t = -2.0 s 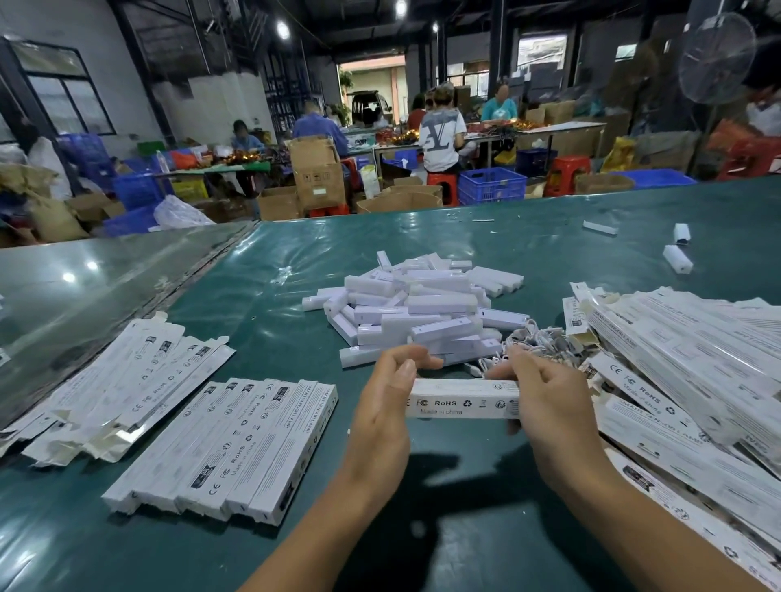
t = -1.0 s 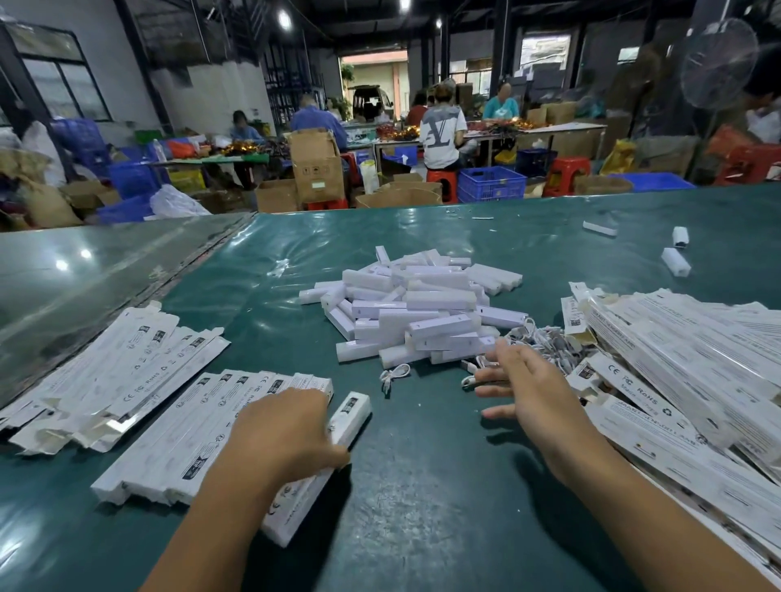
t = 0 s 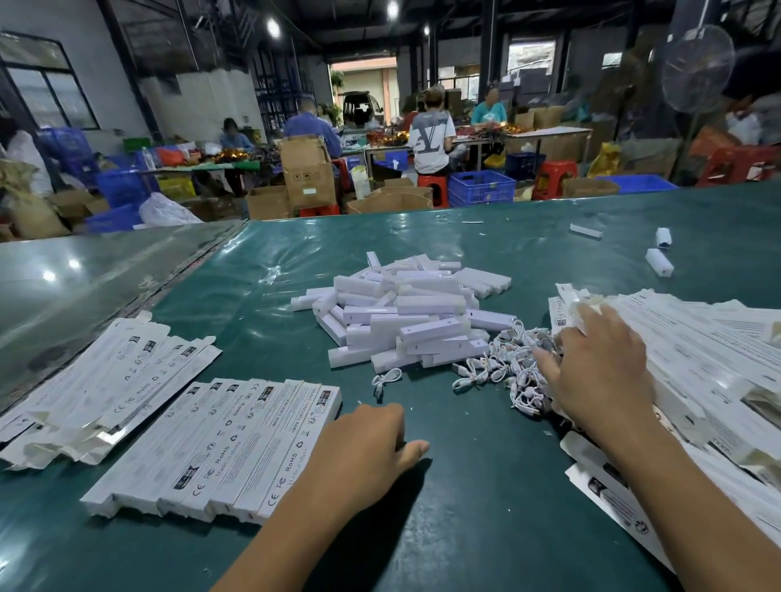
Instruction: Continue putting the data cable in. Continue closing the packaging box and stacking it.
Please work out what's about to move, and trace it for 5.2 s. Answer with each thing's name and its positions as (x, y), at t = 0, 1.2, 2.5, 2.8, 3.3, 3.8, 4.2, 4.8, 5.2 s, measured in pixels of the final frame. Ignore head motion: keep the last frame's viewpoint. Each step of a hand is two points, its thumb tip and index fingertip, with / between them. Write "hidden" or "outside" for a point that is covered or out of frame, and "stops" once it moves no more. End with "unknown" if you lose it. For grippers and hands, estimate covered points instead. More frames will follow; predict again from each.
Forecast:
white printed packaging box: hidden (424, 373) (435, 390) (434, 394) (434, 396) (428, 397) (452, 432) (372, 409) (395, 376)
white plastic light bar: (434, 330) (434, 330) (434, 330) (434, 330) (434, 330) (434, 330) (434, 330) (426, 330) (433, 303)
left hand: (429, 436)/(395, 440) (443, 378)/(427, 352) (461, 396)/(462, 371) (456, 400)/(451, 373) (455, 408)/(447, 365) (449, 408)/(448, 372) (475, 445)/(453, 407) (408, 355)/(390, 379) (443, 377)/(425, 381)
right hand: (535, 350)/(561, 345) (494, 338)/(468, 316) (454, 355)/(444, 333) (455, 363)/(433, 346) (448, 362)/(433, 347) (445, 371)/(424, 341) (449, 381)/(414, 350) (455, 347)/(441, 329) (450, 306)/(459, 306)

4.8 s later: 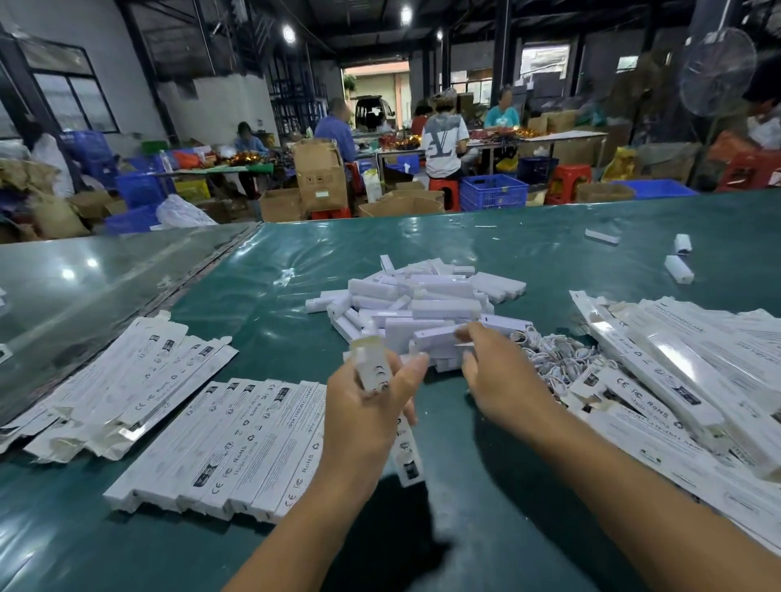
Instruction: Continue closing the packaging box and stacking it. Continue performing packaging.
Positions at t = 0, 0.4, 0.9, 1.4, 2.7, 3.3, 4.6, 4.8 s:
white printed packaging box: (390, 413) (414, 380) (430, 377) (432, 376) (458, 403) (407, 390) (416, 379) (420, 378)
white plastic light bar: (442, 334) (449, 307) (530, 322) (513, 335) (520, 357) hidden hidden hidden
coiled white data cable: hidden hidden hidden hidden hidden (527, 386) (459, 386) (462, 386)
left hand: (428, 359)/(408, 382) (463, 382)/(444, 386) (441, 391)/(450, 337) (442, 405)/(476, 366) (480, 414)/(479, 389) (437, 370)/(427, 348) (457, 390)/(453, 384) (459, 392)/(451, 390)
right hand: (471, 352)/(457, 333) (465, 311)/(475, 310) (603, 279)/(539, 308) (532, 327)/(516, 328) (496, 338)/(520, 342) (513, 387)/(523, 384) (460, 383)/(466, 383) (462, 384)/(452, 361)

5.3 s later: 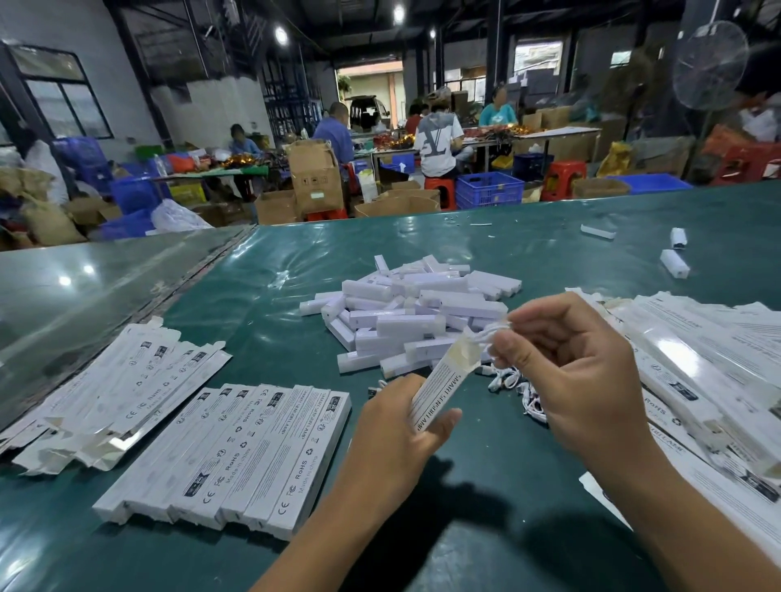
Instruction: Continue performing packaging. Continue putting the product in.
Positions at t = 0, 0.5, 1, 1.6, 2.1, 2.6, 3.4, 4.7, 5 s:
white printed packaging box: (437, 393) (439, 394) (427, 379) (427, 390) (433, 408) (433, 405) (429, 408) (465, 411) (480, 436)
left hand: (465, 402)/(439, 402) (461, 406)/(447, 388) (458, 390)/(448, 380) (447, 382)/(436, 340) (449, 381)/(445, 357) (469, 404)/(435, 363) (465, 394)/(444, 353) (447, 382)/(449, 394) (487, 459)/(473, 435)
right hand: (497, 338)/(512, 324) (466, 360)/(474, 365) (484, 352)/(463, 343) (471, 363)/(460, 346) (507, 333)/(490, 310) (462, 368)/(454, 368) (460, 365)/(447, 358) (498, 351)/(482, 364) (484, 364)/(476, 382)

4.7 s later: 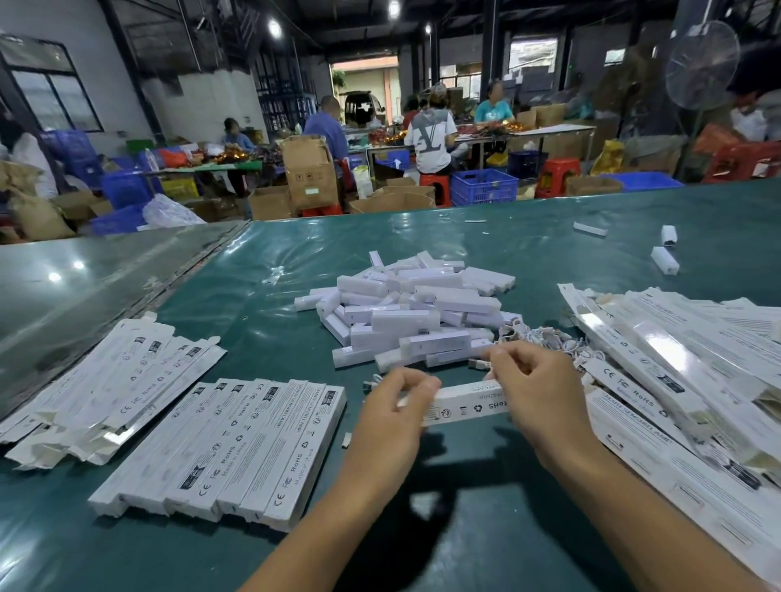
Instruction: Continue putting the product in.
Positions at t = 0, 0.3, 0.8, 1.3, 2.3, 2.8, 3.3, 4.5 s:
white printed packaging box: (459, 403) (474, 427) (337, 449) (322, 452) stops
white printed packaging box: hidden hidden hidden hidden (442, 354) (440, 366) (442, 369) (455, 388)
left hand: (442, 375)/(444, 387) (480, 450)/(466, 427) (350, 428)/(322, 418) (421, 402)/(405, 400) (450, 399)/(446, 364) (452, 386)/(445, 363) (452, 388)/(442, 359) (450, 408)/(450, 364)
right hand: (492, 345)/(476, 358) (478, 358)/(470, 376) (482, 349)/(478, 359) (540, 371)/(571, 342) (477, 335)/(478, 322) (467, 347)/(471, 325) (485, 327)/(473, 333) (519, 320)/(481, 331)

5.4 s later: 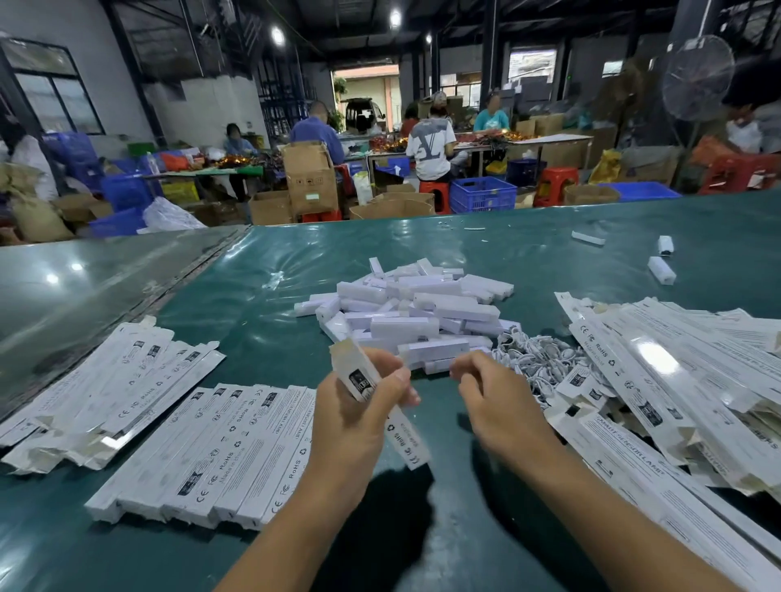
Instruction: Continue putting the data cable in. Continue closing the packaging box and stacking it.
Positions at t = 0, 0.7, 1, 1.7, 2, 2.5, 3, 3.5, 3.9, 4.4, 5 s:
white printed packaging box: (382, 406) (402, 415) (413, 390) (417, 395) (433, 417) (428, 403) (374, 401) (376, 412) (390, 425) (394, 408) (429, 402)
white plastic light bar: (433, 350) (489, 349) (514, 329) (495, 355) (510, 379) (455, 373) hidden hidden hidden hidden hidden
coiled white data cable: hidden hidden hidden hidden hidden hidden (496, 380) (481, 353) (436, 401) (454, 367) (458, 371)
left hand: (408, 370)/(402, 366) (430, 386)/(400, 316) (436, 401)/(421, 343) (440, 409)/(431, 345) (455, 427)/(453, 352) (447, 418)/(447, 371) (388, 349)/(381, 336) (398, 355)/(392, 354) (429, 385)/(423, 385) (435, 375)/(423, 371) (459, 400)/(449, 379)
right hand: (462, 372)/(445, 370) (479, 339)/(491, 295) (538, 307)/(533, 321) (498, 373)/(486, 343) (514, 366)/(498, 372) (467, 369)/(467, 365) (490, 385)/(486, 360) (489, 350)/(489, 356) (445, 402)/(425, 350) (464, 377)/(459, 359) (463, 375)/(461, 368)

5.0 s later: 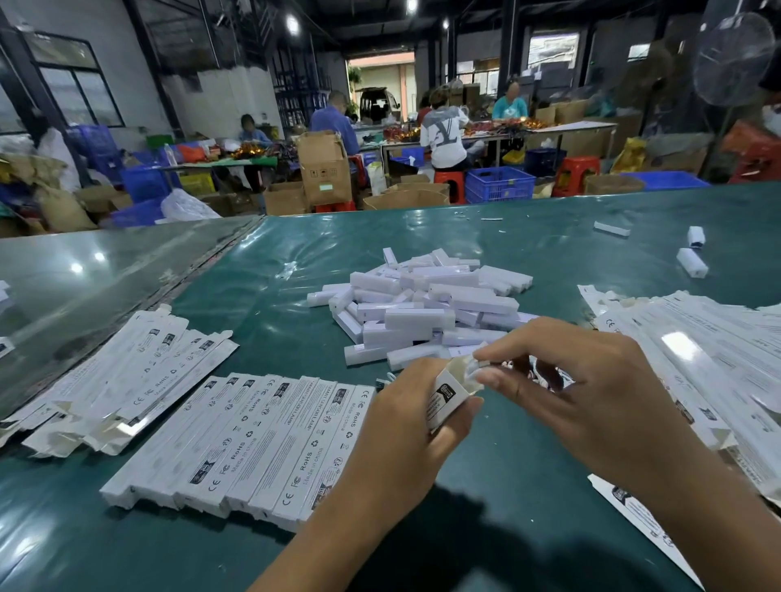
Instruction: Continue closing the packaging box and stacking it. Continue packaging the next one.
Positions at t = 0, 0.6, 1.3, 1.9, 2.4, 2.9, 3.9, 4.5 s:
white printed packaging box: (445, 397) (430, 376) (450, 384) (448, 391) (448, 394) (451, 393) (440, 392) (395, 353)
left hand: (476, 396)/(466, 373) (472, 377)/(449, 355) (475, 389)/(460, 363) (483, 401)/(459, 340) (476, 405)/(452, 338) (479, 410)/(456, 336) (469, 408)/(441, 341) (417, 354)/(410, 343)
right hand: (482, 370)/(480, 362) (476, 367)/(461, 345) (502, 322)/(478, 324) (469, 360)/(458, 364) (469, 366)/(454, 344) (476, 363)/(459, 349) (457, 377)/(440, 348) (474, 359)/(468, 329)

